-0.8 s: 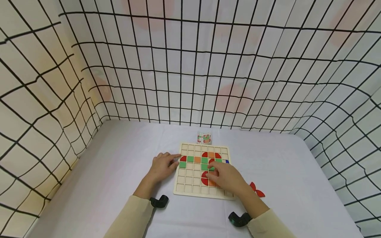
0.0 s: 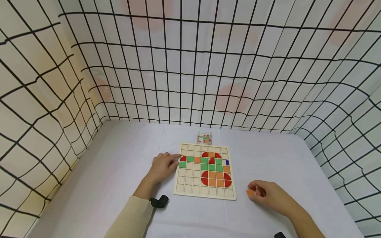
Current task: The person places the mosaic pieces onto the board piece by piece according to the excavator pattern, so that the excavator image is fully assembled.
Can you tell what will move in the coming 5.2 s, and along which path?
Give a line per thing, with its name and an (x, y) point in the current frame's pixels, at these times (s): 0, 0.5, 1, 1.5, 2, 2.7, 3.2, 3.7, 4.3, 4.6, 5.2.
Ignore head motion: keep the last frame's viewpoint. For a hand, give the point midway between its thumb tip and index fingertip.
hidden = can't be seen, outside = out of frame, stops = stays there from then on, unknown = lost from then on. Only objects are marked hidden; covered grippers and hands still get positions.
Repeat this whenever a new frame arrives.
orange square tile: (250, 194) (250, 193) (243, 189) (226, 183) (209, 182) (186, 178) (183, 172) stops
right hand: (250, 192) (254, 195) (247, 190) (231, 185) (213, 184) (190, 178) (187, 173) (185, 172) (201, 171) (222, 173) (253, 182)

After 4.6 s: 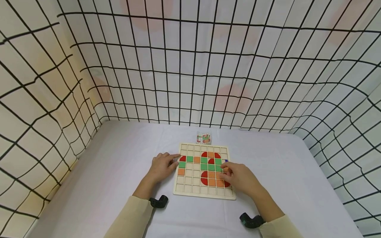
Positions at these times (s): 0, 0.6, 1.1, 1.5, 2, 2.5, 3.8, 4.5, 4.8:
red quarter-circle tile: (252, 184) (252, 184) (252, 185) (251, 184) (250, 185) (252, 188) (240, 185) (208, 185) (193, 186)
right hand: (222, 173) (253, 182) (255, 185) (252, 185) (252, 185) (251, 188) (243, 188) (212, 188) (197, 189)

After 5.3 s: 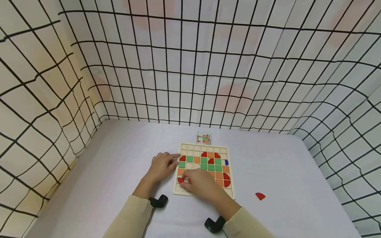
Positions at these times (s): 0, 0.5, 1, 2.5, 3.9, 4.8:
red quarter-circle tile: (260, 196) (260, 196) (260, 196) (258, 193) (242, 184) (194, 182)
right hand: (184, 182) (184, 179) (194, 179) (257, 195) (243, 186) (195, 183)

